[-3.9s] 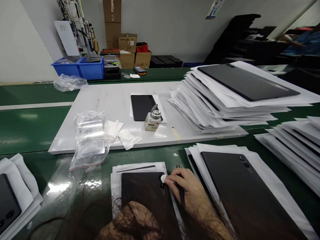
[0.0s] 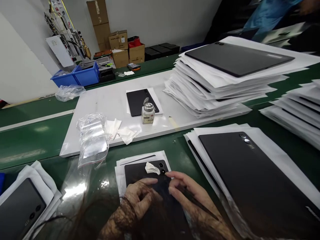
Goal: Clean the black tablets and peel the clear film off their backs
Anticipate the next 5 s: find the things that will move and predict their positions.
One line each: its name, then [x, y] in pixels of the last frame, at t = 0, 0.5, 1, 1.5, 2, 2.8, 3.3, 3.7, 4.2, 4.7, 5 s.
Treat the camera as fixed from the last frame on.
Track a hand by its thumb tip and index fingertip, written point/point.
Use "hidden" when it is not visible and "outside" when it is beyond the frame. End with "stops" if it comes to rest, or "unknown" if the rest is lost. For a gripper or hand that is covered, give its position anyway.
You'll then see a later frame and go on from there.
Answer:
black tweezers: [196, 202] [193, 196] [197, 196] [202, 204] [231, 199] [202, 220] [204, 202] [226, 226] [221, 221] [197, 175] [190, 169]
clear plastic film sheet: [161, 187] [161, 183] [165, 185] [165, 186] [170, 196] [166, 200] [168, 204] [171, 207] [170, 206] [168, 201] [168, 202]
left hand: [156, 193]/[157, 178] [156, 195]/[153, 174] [157, 196]/[155, 177] [155, 194]/[154, 180] [156, 195]/[158, 189] [158, 198]/[159, 188] [162, 200]/[166, 198] [164, 202]/[166, 199] [164, 202]/[166, 198] stops
right hand: [168, 186]/[163, 175] [166, 183]/[162, 169] [170, 181]/[167, 172] [171, 184]/[167, 180] [195, 186]/[197, 188] [173, 195]/[168, 193] [213, 209]/[184, 195] [180, 211]/[185, 220] [180, 210]/[180, 218] [176, 170]/[185, 175] [170, 162]/[179, 168]

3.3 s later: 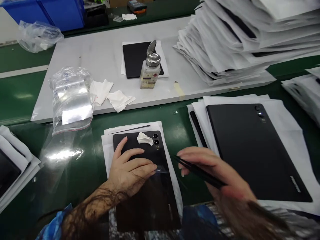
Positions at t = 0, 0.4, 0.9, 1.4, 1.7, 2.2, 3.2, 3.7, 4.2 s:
black tweezers: [202, 173] [228, 200] [220, 193] [198, 145] [189, 139] [187, 141] [188, 142] [213, 167] [174, 185]
left hand: [153, 169]/[157, 167] [154, 171]/[157, 168] [154, 170]/[157, 167] [154, 169]/[155, 164] [155, 169]/[155, 164] [155, 168]/[155, 165] [156, 171]/[155, 165] [155, 172]/[155, 165] [156, 176]/[153, 166]
right hand: [217, 183]/[177, 164] [171, 180]/[177, 190] [170, 178]/[170, 187] [174, 140]/[182, 145] [167, 131]/[175, 138] [163, 133]/[171, 140] [165, 133]/[167, 139] [176, 162]/[184, 169] [160, 174]/[150, 172]

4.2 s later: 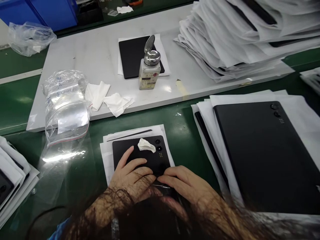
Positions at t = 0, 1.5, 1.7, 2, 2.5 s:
black tweezers: [180, 198] [187, 201] [187, 197] [189, 191] [200, 197]
clear plastic film sheet: [160, 187] [157, 187] [155, 187] [159, 186] [164, 195]
left hand: [160, 188]/[156, 176] [156, 183]/[157, 184] [157, 186]/[156, 186] [158, 194]/[161, 191] [159, 196]/[161, 193]
right hand: [164, 184]/[153, 182] [162, 209]/[157, 208] unknown

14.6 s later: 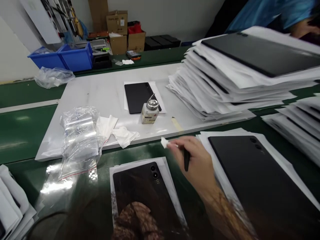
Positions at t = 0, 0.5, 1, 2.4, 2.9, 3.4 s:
small white wipe: [165, 142] [152, 101] [155, 101] stops
black tweezers: [186, 157] [163, 103] [210, 218] [232, 224] [216, 231] [211, 230]
clear plastic film sheet: hidden [158, 212] [160, 214] outside outside outside
right hand: [170, 139]/[166, 144] [153, 93]/[154, 98] [169, 214]/[175, 219] [207, 234]/[204, 234] outside outside

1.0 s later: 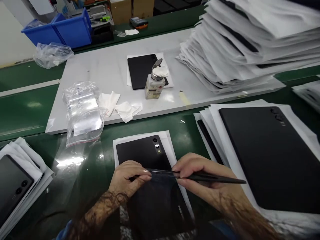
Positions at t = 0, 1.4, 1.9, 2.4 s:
black tweezers: [210, 179] [232, 182] [215, 190] [209, 189]
clear plastic film sheet: [161, 176] [175, 198] [178, 213] [177, 213]
left hand: [150, 175]/[152, 174] [147, 184]/[154, 174] [160, 219]/[163, 208] [162, 217]/[165, 210]
right hand: [169, 175]/[174, 180] [205, 189]/[202, 190] [194, 213]/[200, 206] [195, 214]/[200, 207]

